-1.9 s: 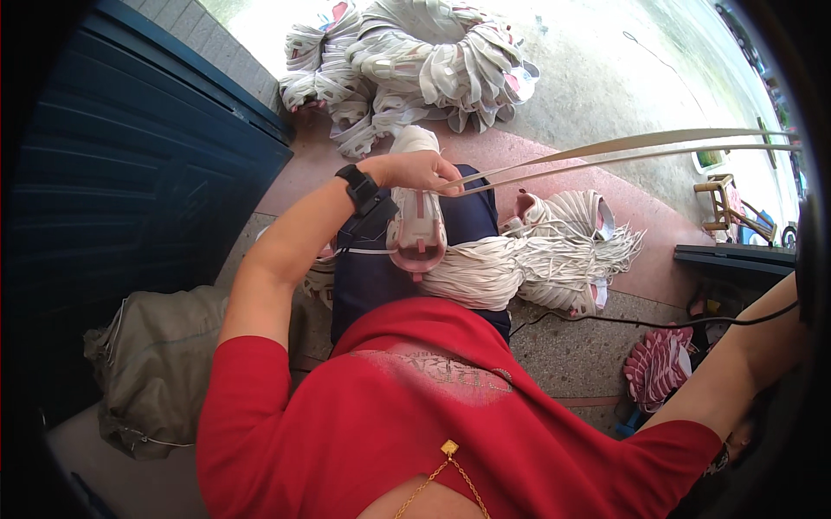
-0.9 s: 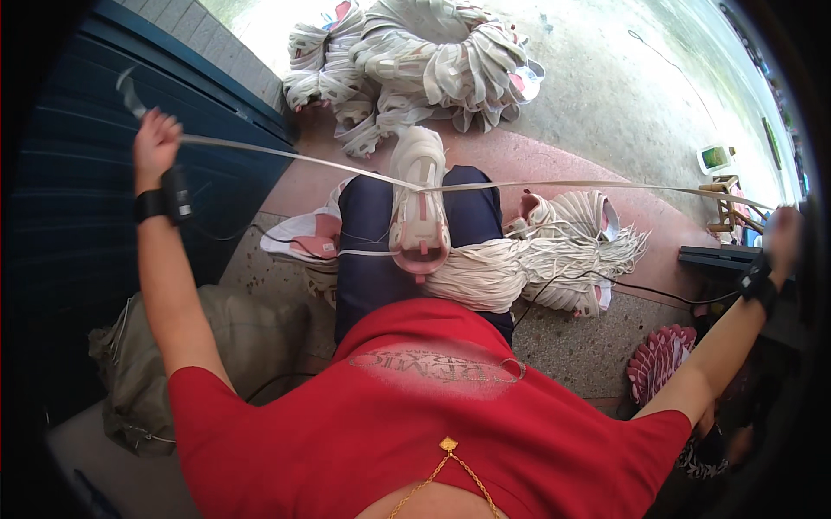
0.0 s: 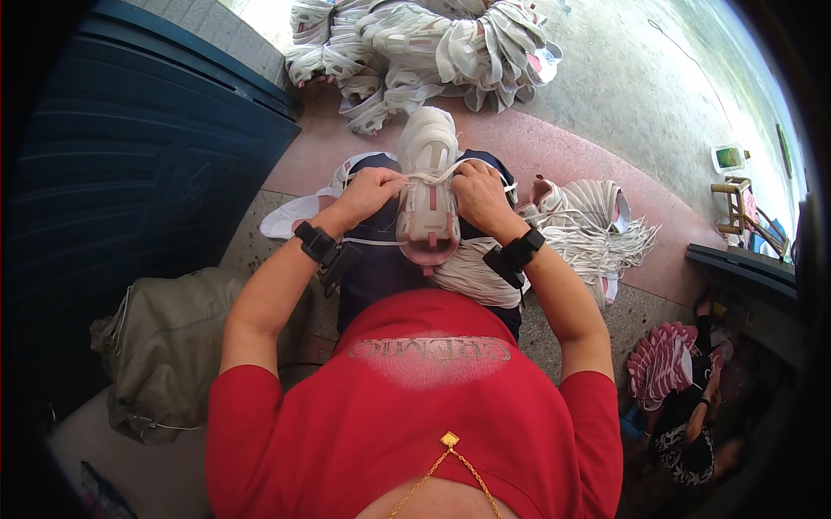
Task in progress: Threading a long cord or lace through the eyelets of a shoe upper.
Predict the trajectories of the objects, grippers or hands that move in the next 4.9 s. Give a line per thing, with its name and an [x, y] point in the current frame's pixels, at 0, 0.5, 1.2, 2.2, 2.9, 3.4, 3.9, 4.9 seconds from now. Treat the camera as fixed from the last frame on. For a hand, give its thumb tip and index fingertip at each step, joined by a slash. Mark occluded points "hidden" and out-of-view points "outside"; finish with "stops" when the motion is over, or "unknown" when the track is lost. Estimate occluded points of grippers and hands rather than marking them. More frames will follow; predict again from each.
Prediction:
white and pink shoe upper: [428, 195] [426, 195] [431, 196] [436, 210] [419, 199] [427, 200] stops
flat white shoelace: [428, 178] [426, 179] [431, 182] [485, 205] [436, 178] [428, 181] [433, 189] [429, 183]
left hand: [402, 185]/[405, 185] [406, 184]/[401, 182] [413, 196]/[411, 184] [451, 185]/[449, 176] [424, 178]/[420, 167] [408, 162]/[411, 158] [208, 88]/[206, 105] [399, 191]/[400, 193]

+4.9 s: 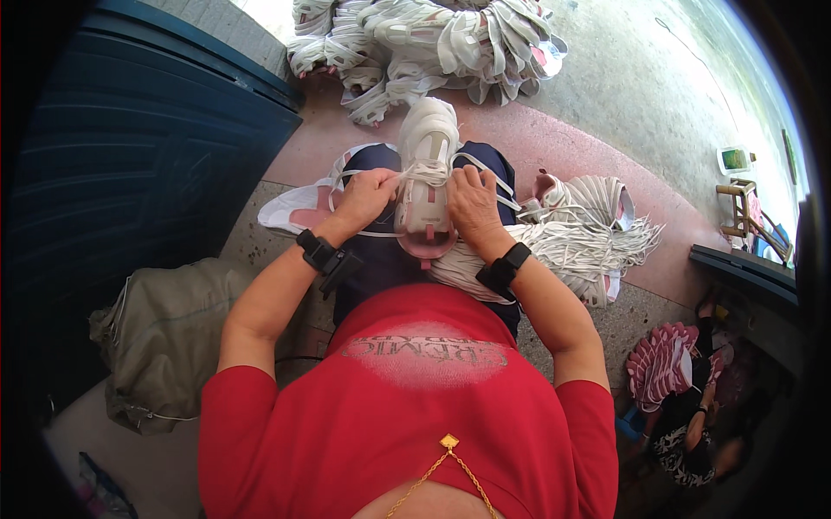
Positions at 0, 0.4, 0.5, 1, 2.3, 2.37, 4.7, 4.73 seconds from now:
flat white shoelace: [427, 174] [425, 176] [424, 175] [429, 172] [480, 170] [480, 186] [425, 176] [426, 176]
left hand: [396, 182]/[397, 185] [397, 183]/[394, 182] [396, 183]/[392, 182] [408, 185]/[401, 186] [462, 159]/[457, 152] [462, 159]/[458, 152] [393, 172]/[399, 186] [400, 179]/[406, 190]
right hand: [454, 194]/[453, 190] [452, 187]/[461, 186] [452, 187]/[461, 189] [443, 202]/[456, 198] [509, 163]/[506, 160] [607, 149]/[596, 150] [468, 201]/[466, 200] [468, 200]/[466, 199]

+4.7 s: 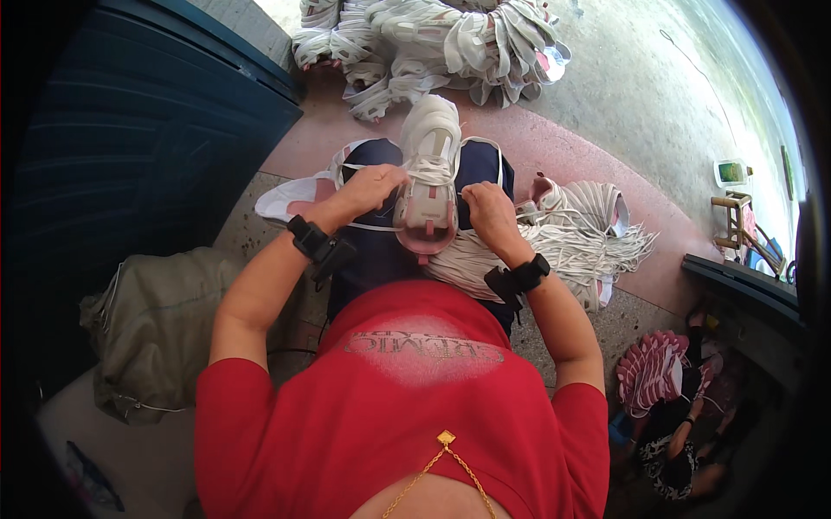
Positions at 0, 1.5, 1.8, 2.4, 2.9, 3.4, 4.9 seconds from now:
flat white shoelace: [428, 173] [435, 172] [445, 177] [442, 174] [436, 170] [435, 169] [430, 173]
left hand: [404, 174]/[408, 184] [409, 195]/[412, 188] [449, 173]/[451, 169] [423, 190]/[420, 187] [425, 198]/[427, 191] [427, 191]/[428, 174] [422, 215]/[430, 204]
right hand: [468, 198]/[466, 197] [459, 202]/[455, 192] [455, 203]/[451, 193] [524, 141]/[518, 144] [449, 202]/[455, 183] [440, 198]/[441, 183] [444, 191]/[441, 188]

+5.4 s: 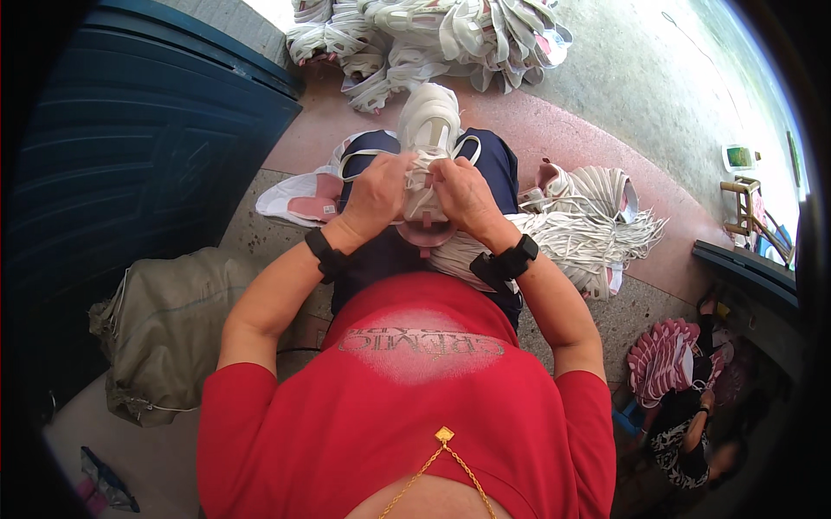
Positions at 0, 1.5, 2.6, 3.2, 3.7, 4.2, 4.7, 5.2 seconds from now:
white and pink shoe upper: [425, 169] [425, 171] [428, 176] [427, 177] [429, 174] [433, 179] [429, 190] [427, 169]
flat white shoelace: [423, 166] [424, 165] [428, 174] [427, 169] [431, 165] [440, 171] [434, 174] [424, 169]
left hand: [410, 182]/[417, 158] [382, 152]/[385, 141] [279, 127]/[284, 123] [395, 188]/[395, 185] [409, 190]/[404, 185] [428, 161]/[427, 148] [474, 159]/[476, 132] [398, 166]/[410, 135]
right hand: [439, 181]/[433, 173] [451, 202]/[462, 202] [478, 223]/[471, 217] [457, 195]/[458, 194] [452, 194]/[463, 195] [461, 198]/[460, 195] [451, 198]/[444, 188] [437, 191]/[438, 195]

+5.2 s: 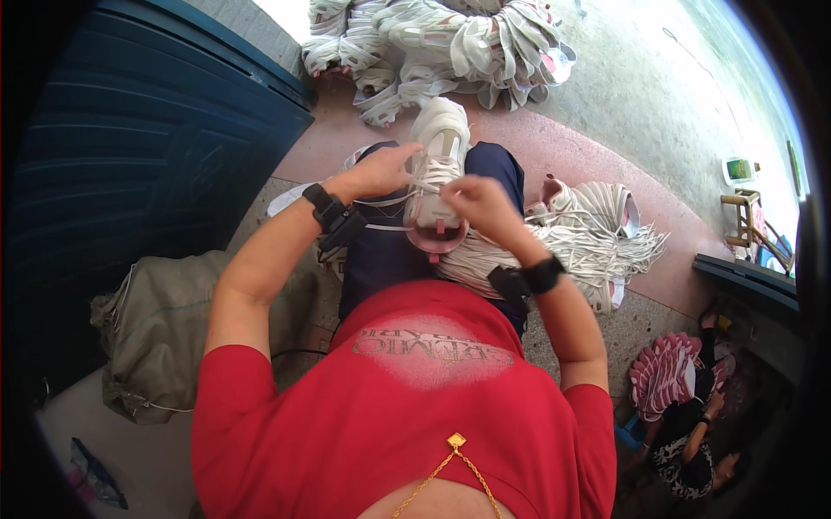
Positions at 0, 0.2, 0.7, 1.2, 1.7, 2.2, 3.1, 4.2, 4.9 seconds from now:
white and pink shoe upper: [436, 179] [432, 173] [434, 205] [437, 184] [436, 183] [436, 181] [434, 182] [427, 152] [427, 152]
flat white shoelace: [435, 176] [434, 176] [453, 192] [438, 183] [437, 181] [436, 180] [435, 185] [459, 195] [435, 183]
left hand: [409, 175]/[421, 147] [407, 173]/[411, 151] [453, 195]/[466, 172] [292, 77]/[305, 84] [407, 197]/[407, 199] [409, 202]/[403, 203] [414, 173]/[418, 146] [464, 222]/[476, 224] [397, 201]/[401, 197]
right hand: [447, 196]/[447, 201] [422, 204]/[433, 201] [755, 126]/[750, 183] [539, 173]/[530, 177] [461, 209]/[462, 205] [460, 206]/[467, 208] [525, 174]/[516, 171] [557, 128]/[541, 148] [476, 213]/[475, 214]

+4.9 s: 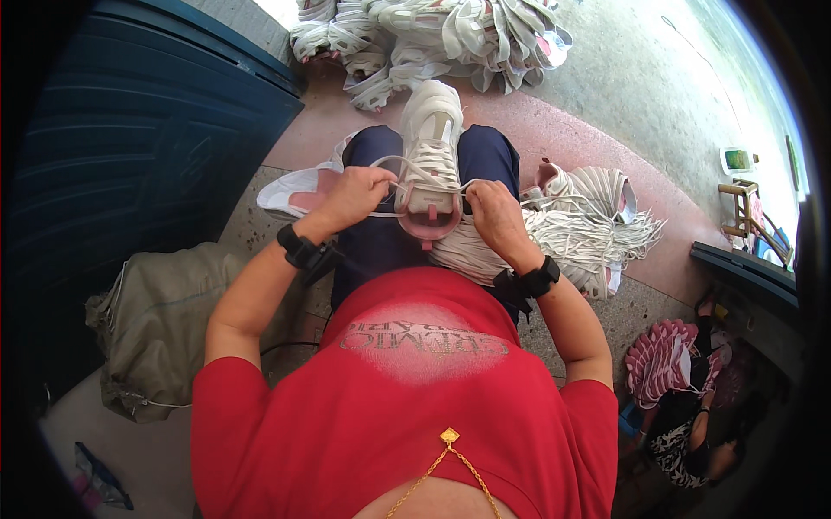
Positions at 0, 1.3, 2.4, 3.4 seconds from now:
white and pink shoe upper: [430, 165] [429, 159] [403, 179] [377, 174]
flat white shoelace: [430, 166] [430, 164] [405, 181] [378, 160]
white shoe uppers with pink lining: [296, 193] [296, 193] [283, 188] [231, 183]
white bundling cord: [383, 215] hidden [353, 215] [297, 211]
left hand: [389, 185]/[394, 181] [407, 197]/[407, 196] [233, 179]/[229, 165] [291, 177]/[289, 161]
right hand: [472, 198]/[471, 199] [453, 193]/[453, 190] [563, 155]/[551, 131] [413, 183]/[404, 194]

